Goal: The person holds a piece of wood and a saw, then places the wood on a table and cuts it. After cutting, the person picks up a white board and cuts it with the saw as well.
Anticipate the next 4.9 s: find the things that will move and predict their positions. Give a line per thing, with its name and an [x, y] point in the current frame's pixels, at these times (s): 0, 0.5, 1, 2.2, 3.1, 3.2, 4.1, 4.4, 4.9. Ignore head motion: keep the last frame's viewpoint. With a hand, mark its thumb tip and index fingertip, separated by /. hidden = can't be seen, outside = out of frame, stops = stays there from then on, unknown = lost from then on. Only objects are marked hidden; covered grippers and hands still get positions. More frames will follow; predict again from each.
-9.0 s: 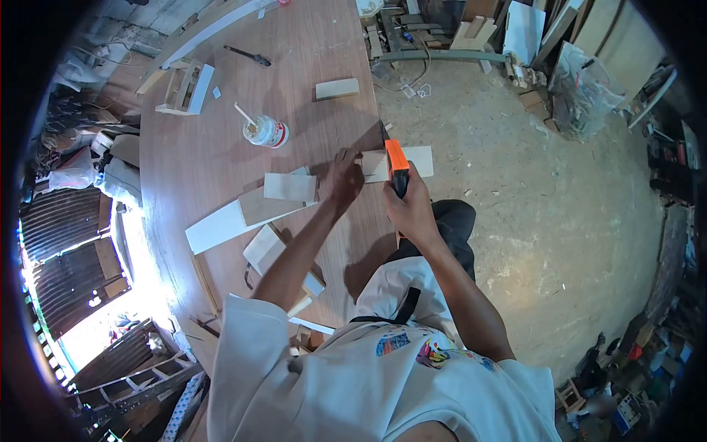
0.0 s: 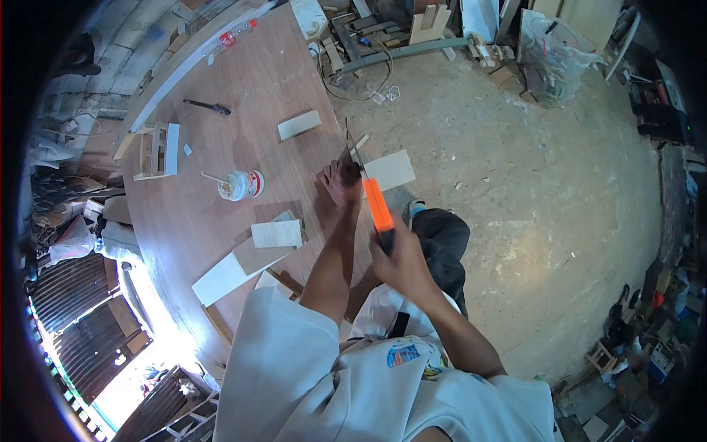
hand saw with orange and black handle: [373, 197] [372, 193] [383, 198] [375, 163] [377, 202] [381, 210] [377, 193] [379, 202] [387, 218]
wide white wooden board: hidden hidden hidden [397, 164] [385, 171] stops
right hand: [377, 235]/[380, 220] [377, 240]/[379, 223] [384, 239]/[384, 226] [362, 179]/[365, 174] [381, 250]/[380, 238] [383, 258]/[382, 247] [381, 244]/[382, 234] [382, 253]/[381, 239] [386, 260]/[387, 248]

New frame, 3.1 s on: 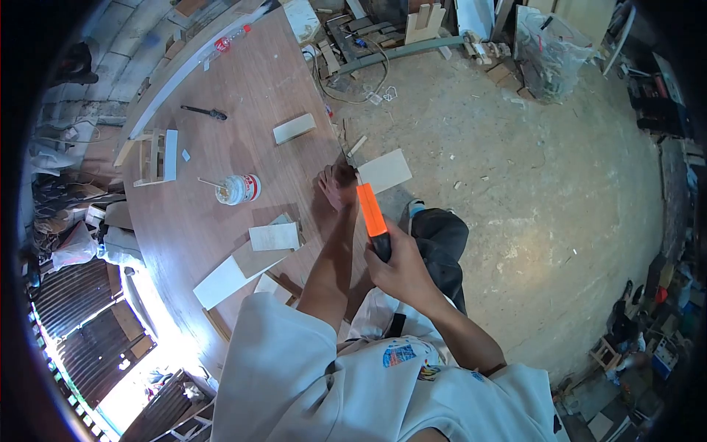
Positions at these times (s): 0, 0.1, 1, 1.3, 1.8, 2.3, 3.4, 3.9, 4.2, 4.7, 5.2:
hand saw with orange and black handle: [368, 203] [372, 211] [368, 194] [370, 203] [377, 219] [377, 202] [377, 226] [368, 202] [366, 198] [382, 218] [371, 195]
right hand: [373, 251]/[372, 239] [374, 260]/[373, 248] [373, 245]/[373, 236] [374, 254]/[373, 241] [377, 262]/[378, 250] [380, 247]/[381, 238] [379, 277]/[382, 264] [368, 245]/[369, 231] [370, 245]/[368, 227] [384, 270]/[385, 254] [373, 243]/[375, 230]

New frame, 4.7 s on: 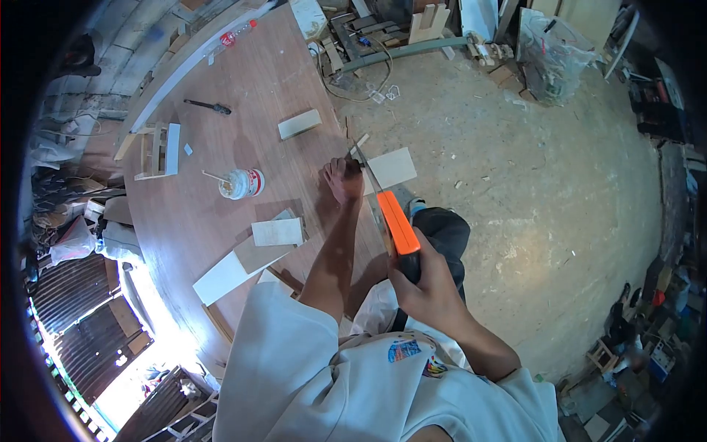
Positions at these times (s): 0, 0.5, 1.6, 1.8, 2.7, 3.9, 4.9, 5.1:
hand saw with orange and black handle: [392, 212] [379, 191] [371, 181] [367, 186] [358, 191] [364, 193] [375, 206] [372, 205]
wide white wooden board: [384, 171] [385, 170] [381, 170] [379, 171] [372, 185] [372, 185] [383, 176] [382, 177]
left hand: [351, 162]/[349, 163] [354, 156]/[351, 156] [349, 158]/[346, 158] [340, 161]/[337, 162] [545, 398]/[546, 371] outside [346, 166]/[343, 168] [344, 165]/[342, 170]
right hand: [393, 265]/[394, 249] [380, 238]/[382, 226] [371, 219]/[375, 213] [368, 222]/[372, 217] [358, 222]/[360, 217] [365, 219]/[369, 216] [373, 248]/[376, 241] [374, 250]/[375, 242]

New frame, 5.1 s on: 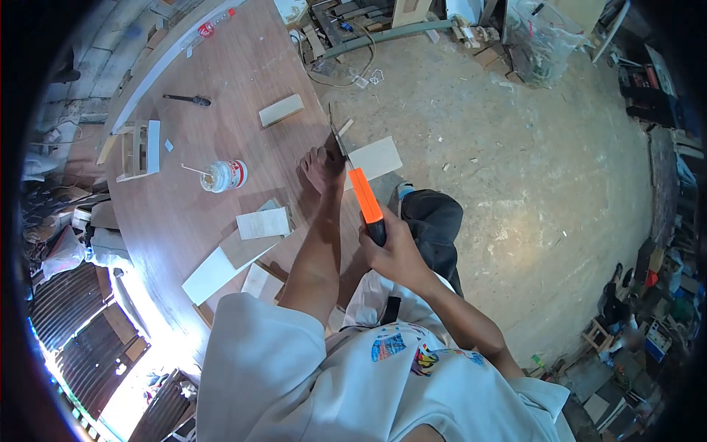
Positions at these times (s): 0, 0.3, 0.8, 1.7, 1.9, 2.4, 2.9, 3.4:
hand saw with orange and black handle: [360, 188] [359, 175] [360, 165] [349, 169] [357, 164] [360, 153] [351, 146] [357, 136]
wide white wooden board: [369, 161] [370, 164] [375, 168] [372, 162] [373, 162] [382, 165] [350, 177] [353, 169]
left hand: [328, 150]/[327, 155] [333, 151]/[330, 154] [333, 152]/[333, 158] [337, 152]/[335, 157] [337, 152]/[335, 157] [333, 152]/[333, 157] [355, 181]/[337, 157] [363, 185]/[338, 152]
right hand: [364, 236]/[365, 227] [363, 225]/[365, 214] [362, 204]/[364, 196] [354, 206]/[356, 198] [359, 202]/[362, 195] [356, 182]/[358, 176] [337, 158]/[345, 151] [344, 144]/[352, 139]

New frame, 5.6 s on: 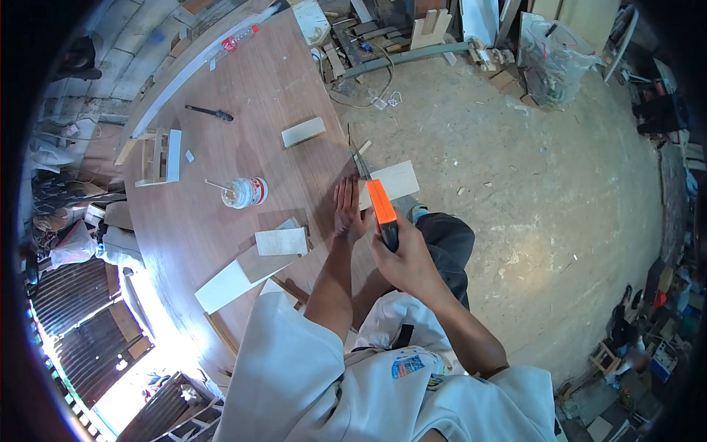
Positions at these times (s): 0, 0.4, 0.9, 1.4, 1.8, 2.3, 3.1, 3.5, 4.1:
hand saw with orange and black handle: [378, 197] [380, 179] [350, 146] [372, 158] [379, 199] [374, 191] [369, 191] [369, 179] [372, 174]
wide white wooden board: hidden [394, 184] [380, 190] [383, 188] [388, 184] [388, 185] [389, 184] stops
right hand: [378, 240]/[381, 233] [374, 203]/[381, 199] [323, 120]/[331, 117] [357, 167]/[361, 165] [371, 240]/[375, 230] [372, 226]/[371, 221] [366, 225]/[368, 222] [366, 206]/[368, 202] [368, 202]/[370, 197]

